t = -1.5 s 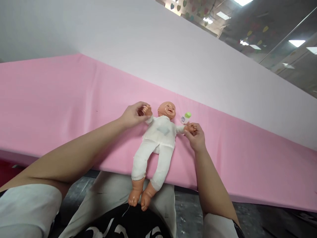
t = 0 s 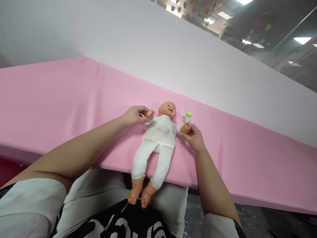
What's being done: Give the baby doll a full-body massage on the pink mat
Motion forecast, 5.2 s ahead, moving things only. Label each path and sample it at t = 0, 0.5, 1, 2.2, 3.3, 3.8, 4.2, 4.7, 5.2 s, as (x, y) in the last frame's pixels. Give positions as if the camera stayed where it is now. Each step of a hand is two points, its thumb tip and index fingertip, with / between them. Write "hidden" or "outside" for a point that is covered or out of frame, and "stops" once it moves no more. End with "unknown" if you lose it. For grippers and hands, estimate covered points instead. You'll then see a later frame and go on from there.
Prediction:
left hand: (150, 121)/(150, 115) (154, 130)/(157, 125) (141, 111)/(136, 112) (143, 110)/(141, 109) (151, 133)/(156, 133) (140, 110)/(138, 109) (146, 115)/(145, 110) (152, 134)/(157, 135) (142, 109)/(139, 109)
right hand: (180, 133)/(184, 126) (173, 139)/(173, 131) (189, 129)/(190, 127) (190, 127)/(193, 121) (175, 143)/(167, 137) (190, 127)/(192, 125) (187, 129)/(191, 124) (171, 142)/(164, 138) (189, 127)/(193, 123)

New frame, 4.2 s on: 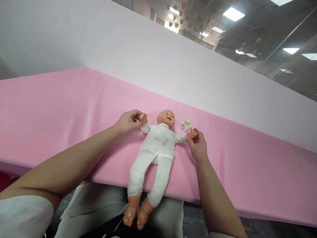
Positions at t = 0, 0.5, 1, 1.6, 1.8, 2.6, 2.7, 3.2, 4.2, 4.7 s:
baby doll in white outfit: (159, 145) (159, 146) (158, 145) (159, 145) (159, 145) (158, 144) (157, 144) (158, 145) (159, 143) (163, 138)
left hand: (144, 124)/(144, 119) (151, 143)/(156, 145) (141, 117)/(138, 117) (150, 132)/(151, 129) (149, 141)/(155, 140) (138, 115)/(133, 118) (138, 115)/(134, 117) (150, 134)/(152, 132) (138, 115)/(133, 115) (138, 118)/(134, 116)
right hand: (186, 138)/(190, 132) (171, 152)/(163, 147) (189, 135)/(193, 131) (178, 144)/(179, 136) (172, 151)/(166, 146) (189, 135)/(192, 134) (189, 135)/(191, 134) (174, 146)/(172, 140) (191, 132)/(198, 130) (194, 134)/(201, 133)

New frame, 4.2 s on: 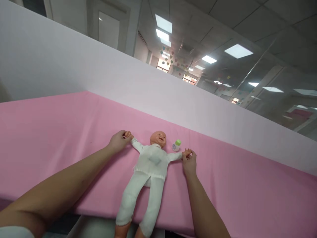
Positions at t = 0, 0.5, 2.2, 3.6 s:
baby doll in white outfit: (152, 165) (156, 159) (156, 160) (156, 162)
left hand: (132, 137)/(128, 137) (132, 139)/(129, 137) (145, 159)/(148, 152) (147, 159)/(150, 159)
right hand: (183, 153)/(190, 150) (186, 154)/(192, 153) (167, 153)/(167, 146) (168, 153)/(168, 148)

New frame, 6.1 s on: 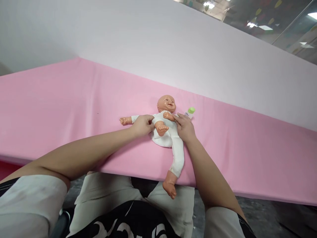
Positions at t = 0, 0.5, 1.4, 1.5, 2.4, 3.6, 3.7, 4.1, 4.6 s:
left hand: (155, 126)/(154, 127) (157, 136)/(156, 138) (156, 127)/(154, 128) (157, 126)/(154, 127) (159, 147)/(159, 148) (158, 151)/(152, 153) (158, 153)/(153, 154) (154, 133)/(150, 135) (157, 129)/(154, 131)

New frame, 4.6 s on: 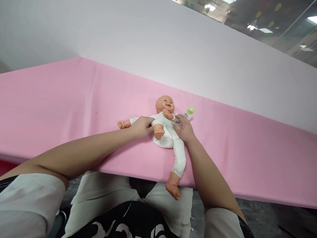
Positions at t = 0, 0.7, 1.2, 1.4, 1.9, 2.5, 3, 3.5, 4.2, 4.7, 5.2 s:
baby doll in white outfit: (166, 131) (168, 131) (169, 131) (167, 131) (159, 125) stops
left hand: (156, 129)/(152, 130) (159, 155)/(155, 156) (159, 141)/(159, 139) (158, 128)/(156, 128) (154, 120)/(149, 120) (153, 120)/(149, 113) (153, 121)/(145, 106) (152, 124)/(145, 101) (154, 123)/(159, 123) (141, 104)/(136, 98) (143, 103)/(137, 94)
right hand: (173, 123)/(174, 117) (196, 120)/(201, 119) (187, 126)/(190, 120) (180, 129)/(177, 123) (173, 133)/(168, 122) (161, 145)/(160, 125) (160, 149)/(156, 142) (165, 138)/(166, 124) (168, 132)/(168, 119) (152, 160)/(148, 151) (150, 167)/(148, 160)

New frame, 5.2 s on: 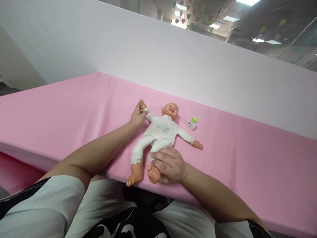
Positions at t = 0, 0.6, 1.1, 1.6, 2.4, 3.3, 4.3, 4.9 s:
left hand: (148, 112)/(144, 103) (161, 126)/(165, 116) (148, 110)/(146, 111) (157, 119)/(157, 106) unknown
right hand: (151, 174)/(149, 167) (170, 141)/(169, 130) (157, 169)/(156, 162) (154, 170)/(155, 163) (154, 171)/(152, 164) (165, 141)/(165, 135) (150, 177)/(144, 171) (168, 141)/(165, 132)

